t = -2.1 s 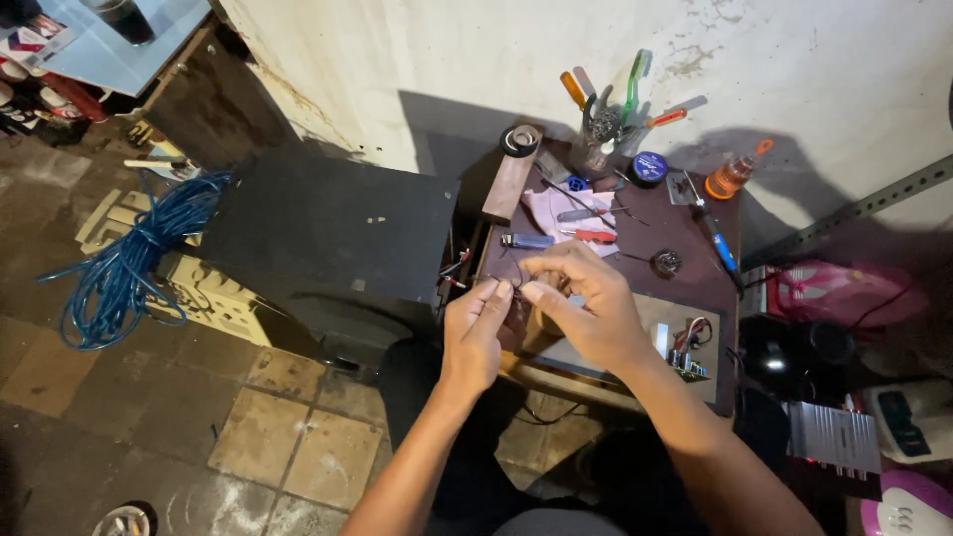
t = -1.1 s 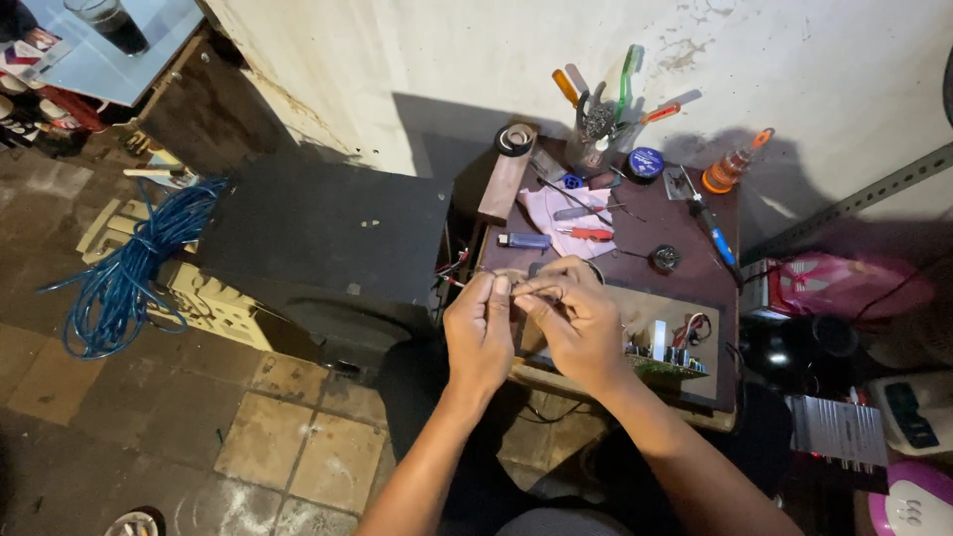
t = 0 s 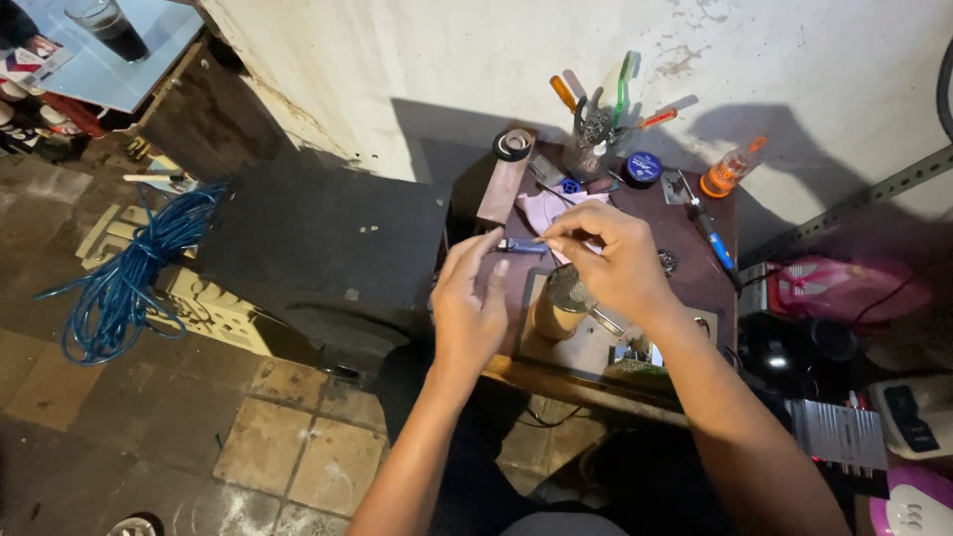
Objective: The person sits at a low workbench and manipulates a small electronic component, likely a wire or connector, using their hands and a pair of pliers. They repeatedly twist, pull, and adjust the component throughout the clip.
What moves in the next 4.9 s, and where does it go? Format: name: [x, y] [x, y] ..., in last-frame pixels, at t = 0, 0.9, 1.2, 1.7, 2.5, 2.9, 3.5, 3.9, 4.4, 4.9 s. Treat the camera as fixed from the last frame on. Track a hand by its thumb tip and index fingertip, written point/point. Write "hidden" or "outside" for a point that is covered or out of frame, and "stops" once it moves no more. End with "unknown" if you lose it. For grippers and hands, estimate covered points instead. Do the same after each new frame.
left hand: [499, 258]/[501, 230] [535, 262]/[535, 247] [539, 258]/[533, 251] [524, 253]/[532, 248] [527, 251]/[530, 249] [530, 248]/[528, 246] [527, 252]/[532, 238] [523, 254]/[534, 243] stops
right hand: [549, 243]/[547, 236] [544, 225]/[547, 211] [537, 231]/[541, 217] [544, 227]/[540, 218] [542, 226]/[536, 232] [542, 222]/[533, 230] [532, 225]/[529, 240] [526, 227]/[524, 239] [530, 224]/[525, 234] [530, 216]/[527, 226]

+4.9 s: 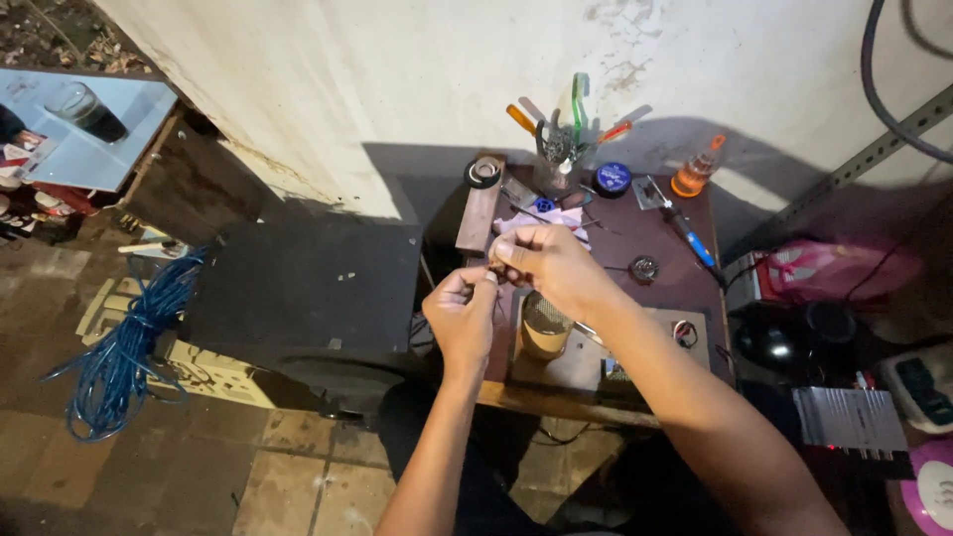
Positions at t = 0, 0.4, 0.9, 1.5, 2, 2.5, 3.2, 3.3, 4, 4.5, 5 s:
small brown component with thin black wire: [496, 268] [488, 264] [489, 266] [475, 263] [477, 263] [481, 271] [480, 261] [480, 264] [482, 260] [481, 266] [488, 267]
left hand: [490, 279]/[496, 277] [486, 269]/[497, 271] [492, 268]/[505, 283] [479, 271]/[486, 287] [481, 277]/[482, 298] [486, 283]/[491, 301] [466, 269]/[480, 269] [465, 263]/[469, 255] [488, 268]/[478, 254] [488, 277]/[479, 245] [483, 265]/[496, 277]
right hand: [492, 247]/[491, 256] [494, 260]/[492, 253] [485, 257]/[483, 258] [477, 256]/[471, 259] [484, 248]/[476, 258] [484, 258]/[478, 267] [490, 255]/[486, 256] [492, 259]/[489, 261] [492, 258]/[488, 255] [497, 274]/[488, 260] [496, 274]/[499, 271]

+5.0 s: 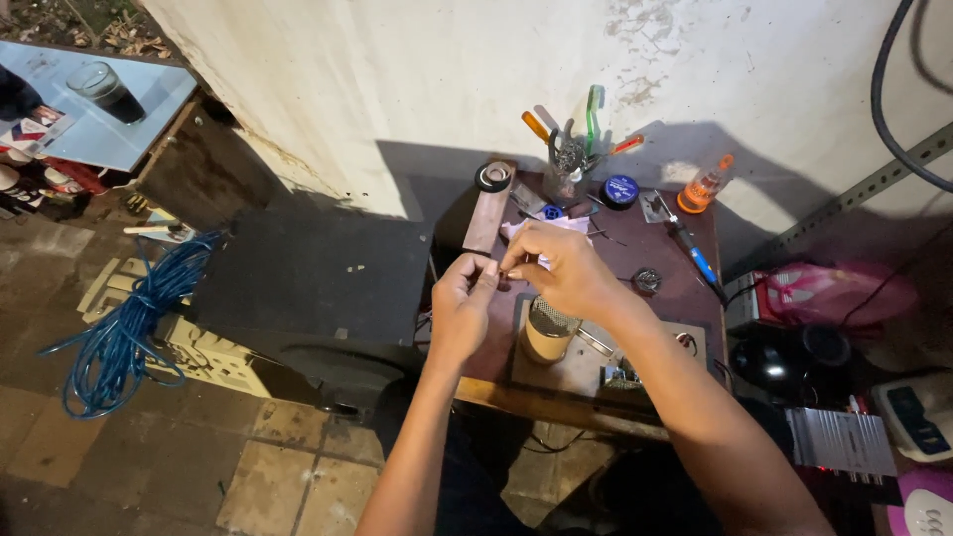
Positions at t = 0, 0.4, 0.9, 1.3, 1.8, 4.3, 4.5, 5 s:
small brown component with thin black wire: [499, 266] [495, 263] [501, 261] [504, 257] [501, 257] [504, 269] [525, 271] [505, 266]
right hand: [506, 274]/[510, 271] [507, 266]/[507, 242] [509, 257]/[503, 251] stops

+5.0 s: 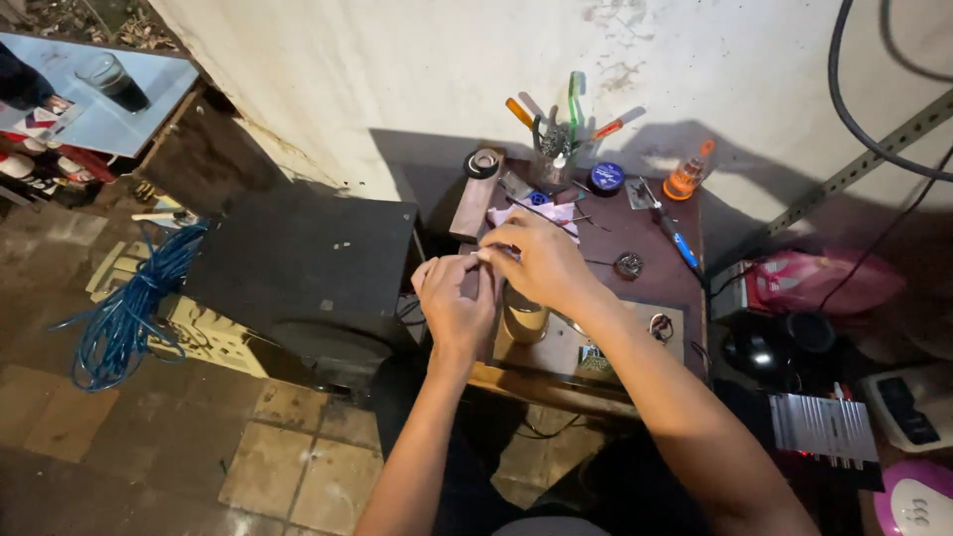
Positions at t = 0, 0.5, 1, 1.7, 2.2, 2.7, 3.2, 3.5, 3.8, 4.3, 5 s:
small brown component with thin black wire: [478, 256] [501, 246] [500, 247] [492, 247] [494, 242] [491, 239] [495, 235] stops
left hand: [483, 262]/[481, 261] [491, 255]/[494, 254] [492, 255]/[497, 254] [485, 249]/[490, 247] [494, 252]/[499, 241] [493, 248]/[501, 237] [495, 242]/[500, 228] stops
right hand: [485, 258]/[483, 247] [507, 238]/[501, 238] [507, 237]/[501, 240] [499, 252]/[494, 236] [505, 246]/[499, 243] [511, 239]/[496, 244] [507, 238]/[499, 230] [507, 234]/[500, 224] [509, 237]/[503, 223] [506, 233]/[502, 219] [511, 236]/[509, 231]

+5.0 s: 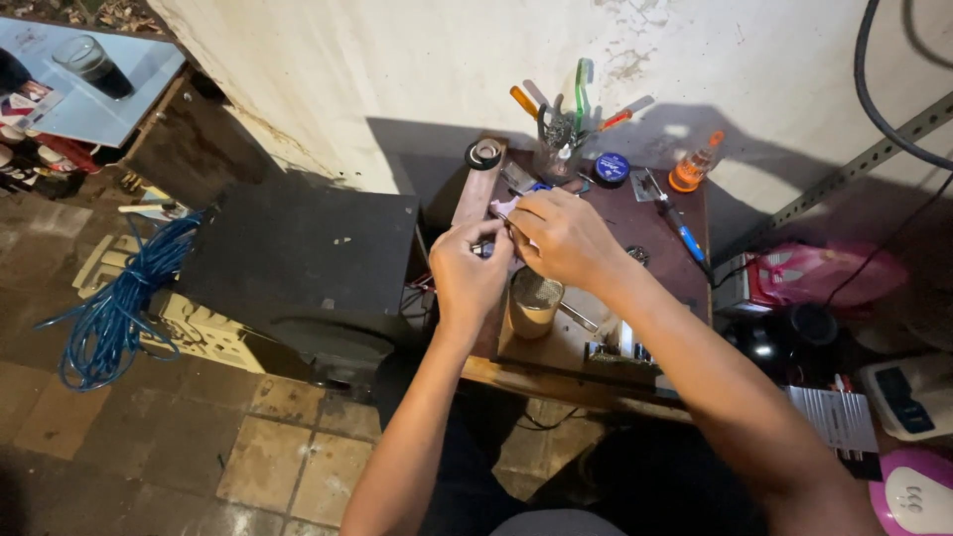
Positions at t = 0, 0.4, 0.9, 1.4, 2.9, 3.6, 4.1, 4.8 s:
left hand: [503, 232]/[505, 225] [506, 233]/[507, 225] [503, 227]/[507, 217] [500, 231]/[501, 221] [499, 220]/[498, 215] [496, 224]/[495, 216] [492, 217]/[496, 207] [488, 213]/[484, 194]
right hand: [517, 229]/[515, 223] [516, 224]/[509, 222] [521, 218]/[510, 219] [515, 220]/[507, 217] [506, 217]/[503, 217] [512, 228]/[511, 225] [502, 210]/[499, 212] [504, 210]/[501, 212]

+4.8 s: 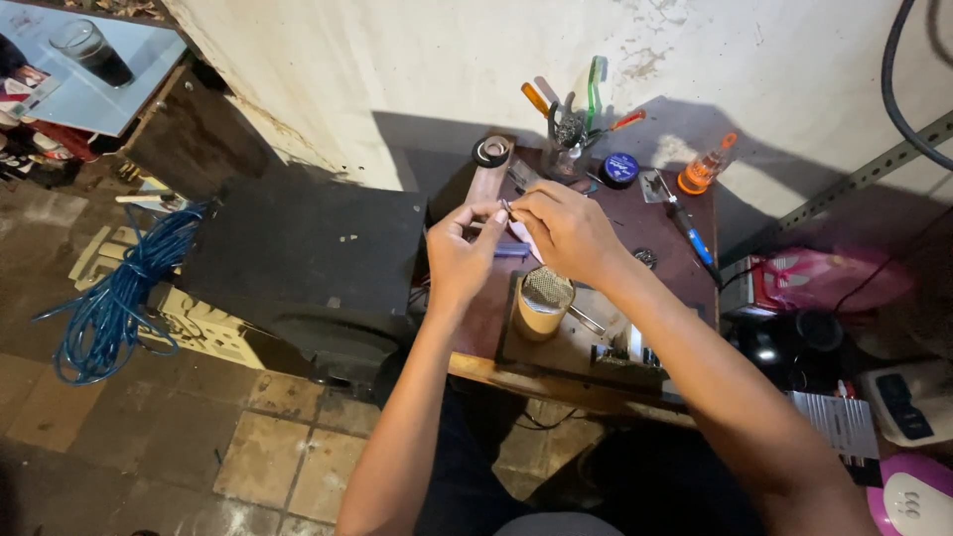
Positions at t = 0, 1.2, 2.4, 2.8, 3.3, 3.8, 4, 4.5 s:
small brown component with thin black wire: [506, 210] [505, 214] [499, 217] [495, 219] [497, 222] stops
left hand: [502, 213]/[497, 194] [499, 213]/[497, 212] [493, 212]/[487, 213] [497, 215]/[493, 214] [495, 226]/[503, 230] [496, 219]/[499, 220] [498, 219]/[502, 221] [502, 238]/[509, 237]
right hand: [517, 210]/[514, 212] [517, 211]/[507, 198] [505, 208]/[500, 198] [502, 225]/[498, 211] [518, 234]/[518, 230] [512, 225]/[510, 212] [510, 225]/[507, 215] [518, 242]/[518, 239]

